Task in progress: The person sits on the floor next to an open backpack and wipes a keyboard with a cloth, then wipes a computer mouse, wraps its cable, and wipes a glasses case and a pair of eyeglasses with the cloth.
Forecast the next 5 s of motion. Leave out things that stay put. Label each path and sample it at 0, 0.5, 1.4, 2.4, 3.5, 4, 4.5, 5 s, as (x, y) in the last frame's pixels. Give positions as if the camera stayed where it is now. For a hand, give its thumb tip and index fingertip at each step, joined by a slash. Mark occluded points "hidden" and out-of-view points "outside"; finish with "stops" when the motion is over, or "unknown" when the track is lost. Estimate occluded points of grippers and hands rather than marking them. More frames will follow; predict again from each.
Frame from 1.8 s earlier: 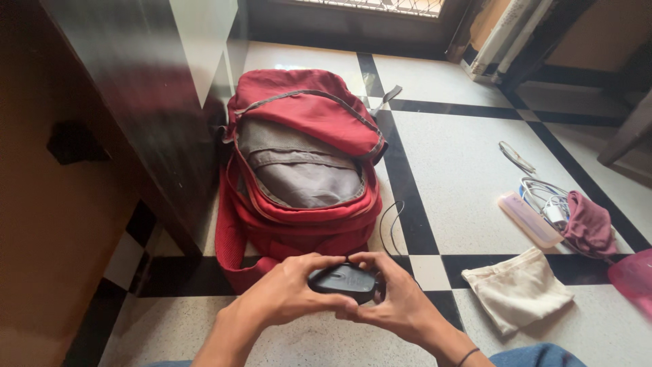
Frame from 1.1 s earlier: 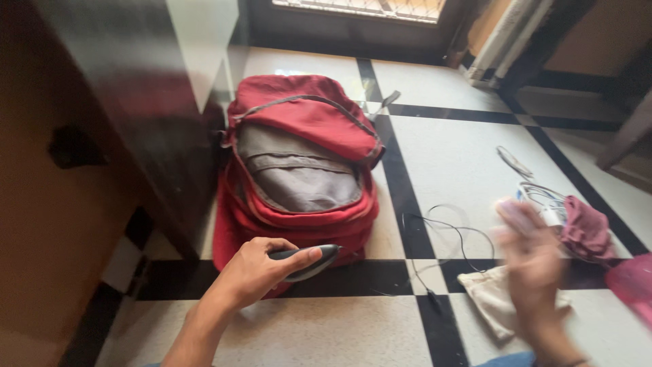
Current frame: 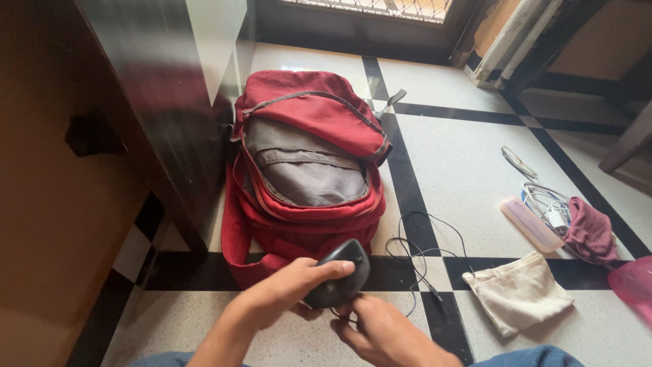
black wired computer mouse: (337, 275) (351, 335) (331, 246) (383, 321) (331, 248) (337, 239) (331, 245) (369, 330)
left hand: (348, 264)/(343, 294) (346, 344)/(335, 341) (330, 235)/(330, 250) (360, 316)/(373, 306) (338, 263)/(321, 240) (329, 234)/(334, 241) (327, 242)/(331, 242) (364, 342)/(372, 318)
right hand: (337, 326)/(335, 316) (379, 298)/(378, 295) (349, 331)/(343, 327) (390, 288)/(367, 270) (374, 307)/(367, 290) (394, 348)/(385, 344) (405, 335)/(397, 326) (411, 302)/(397, 291)

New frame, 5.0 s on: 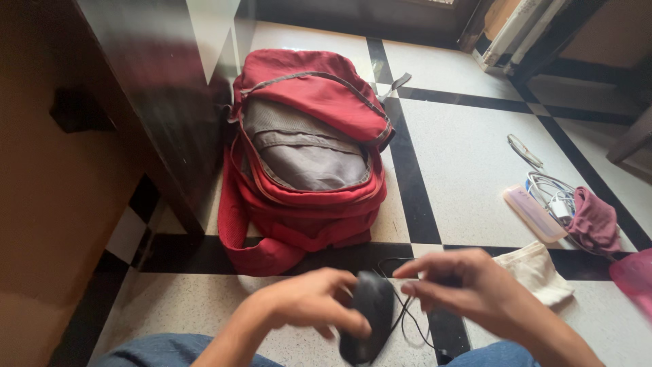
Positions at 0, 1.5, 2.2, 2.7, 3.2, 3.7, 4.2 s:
black wired computer mouse: (368, 317) (377, 304) (360, 254) (398, 324) (329, 218) (328, 221) (370, 320)
left hand: (362, 329)/(371, 305) (369, 309)/(368, 270) (352, 244)/(342, 233) (390, 335)/(390, 291) (316, 216)/(308, 206) (313, 212)/(304, 205) (355, 296)/(384, 286)
right hand: (411, 289)/(397, 278) (425, 284)/(425, 276) outside/(435, 360) (476, 282)/(476, 274) outside (486, 359)/(474, 338) (398, 321)/(384, 265)

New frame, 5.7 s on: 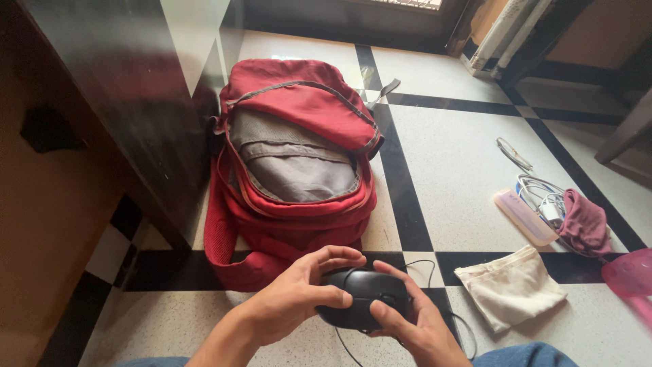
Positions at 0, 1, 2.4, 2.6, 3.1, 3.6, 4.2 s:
black wired computer mouse: (364, 299) (361, 270) (376, 337) (377, 333) (349, 262) (386, 329) (326, 226)
left hand: (346, 298)/(359, 258) (331, 262)/(352, 243) (364, 346)/(381, 302) (364, 350)/(386, 299) (353, 275)/(341, 237) (358, 335)/(380, 290) (338, 247)/(328, 199)
right hand: (380, 297)/(377, 264) (387, 287)/(376, 279) (405, 326)/(400, 313) (384, 300)/(381, 297) (359, 331)/(351, 315) (396, 286)/(392, 287) (370, 226)/(361, 221)

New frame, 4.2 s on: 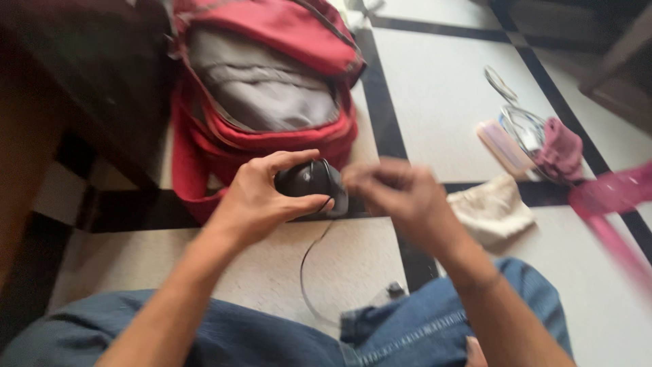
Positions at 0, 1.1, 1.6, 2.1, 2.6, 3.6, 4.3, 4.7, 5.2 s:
black wired computer mouse: (311, 186) (322, 228) (322, 200) (348, 279) (348, 227) (322, 232) (322, 225) (321, 226) (327, 234)
left hand: (324, 208)/(313, 157) (329, 245)/(323, 197) (323, 214)/(313, 177) (328, 268)/(351, 236) (337, 227)/(334, 204) (330, 222)/(335, 225) (318, 208)/(341, 224) (319, 215)/(343, 229) (323, 221)/(346, 235)
right hand: (358, 185)/(349, 180) (374, 231)/(368, 227) (325, 267)/(315, 268) (370, 243)/(362, 244) (346, 257)/(334, 259) (340, 273)/(341, 241) (339, 256)/(340, 242) (339, 247)/(341, 246) (339, 251)/(342, 248)

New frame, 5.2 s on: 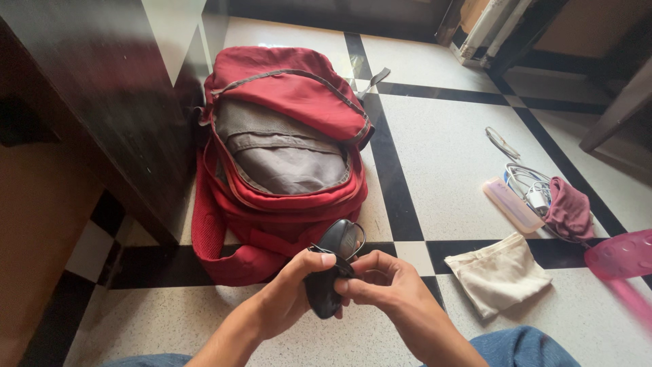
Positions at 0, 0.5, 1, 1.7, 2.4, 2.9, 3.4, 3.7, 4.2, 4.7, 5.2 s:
black wired computer mouse: (332, 268) (330, 264) (331, 265) (329, 271) (331, 274) (326, 257) (333, 249) (369, 258) hidden hidden hidden
red and grey backpack: (284, 151) (284, 151) (284, 151) (284, 151) (284, 151) (284, 151) (284, 151) (277, 153) (280, 127) (292, 124) (447, 194)
left hand: (328, 256)/(350, 268) (324, 249)/(354, 257) (328, 250)/(348, 264) (325, 242)/(352, 265) (325, 242)/(354, 268) (319, 231)/(345, 244) (319, 223)/(323, 217) (292, 222)/(285, 181) (262, 10)/(252, 1) (242, 23)/(235, 17) (371, 96)/(342, 42)
right hand: (344, 285)/(347, 281) (348, 271)/(349, 266) (343, 270)/(351, 259) (356, 269)/(344, 259) (386, 281)/(387, 269) (398, 255)/(386, 255) (346, 244)/(329, 242) (379, 251)/(367, 256) (297, 248)/(306, 207) (329, 209)/(342, 174) (559, 112)/(548, 79)

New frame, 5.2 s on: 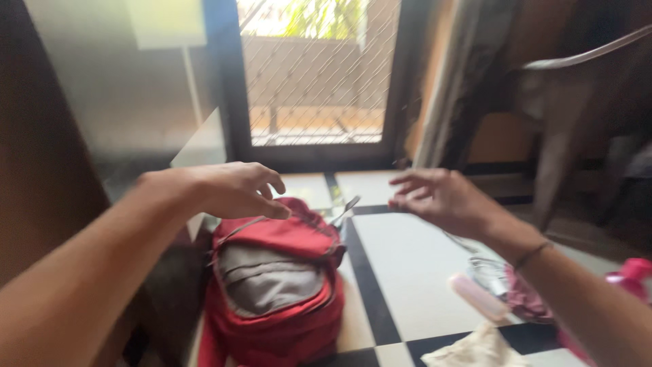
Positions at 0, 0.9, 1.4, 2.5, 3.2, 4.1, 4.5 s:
cream wiping cloth: (474, 350) (474, 350) (408, 304) (353, 291) (410, 268) (376, 271) (376, 284)
translucent pink glasses case: (479, 298) (479, 298) (479, 298) (332, 142) (368, 258) (366, 267) (368, 249)
left hand: (287, 218)/(277, 190) (383, 240)/(375, 212) (386, 255)/(396, 221) (288, 186)/(283, 186) (350, 267)/(362, 293) (355, 273)/(362, 297) (364, 279)/(355, 270)
right hand: (396, 203)/(395, 185) (464, 253)/(454, 236) (425, 331)/(422, 281) (372, 291)/(358, 280) (406, 277)/(409, 268) (374, 288)/(371, 270) (379, 290)/(380, 279)

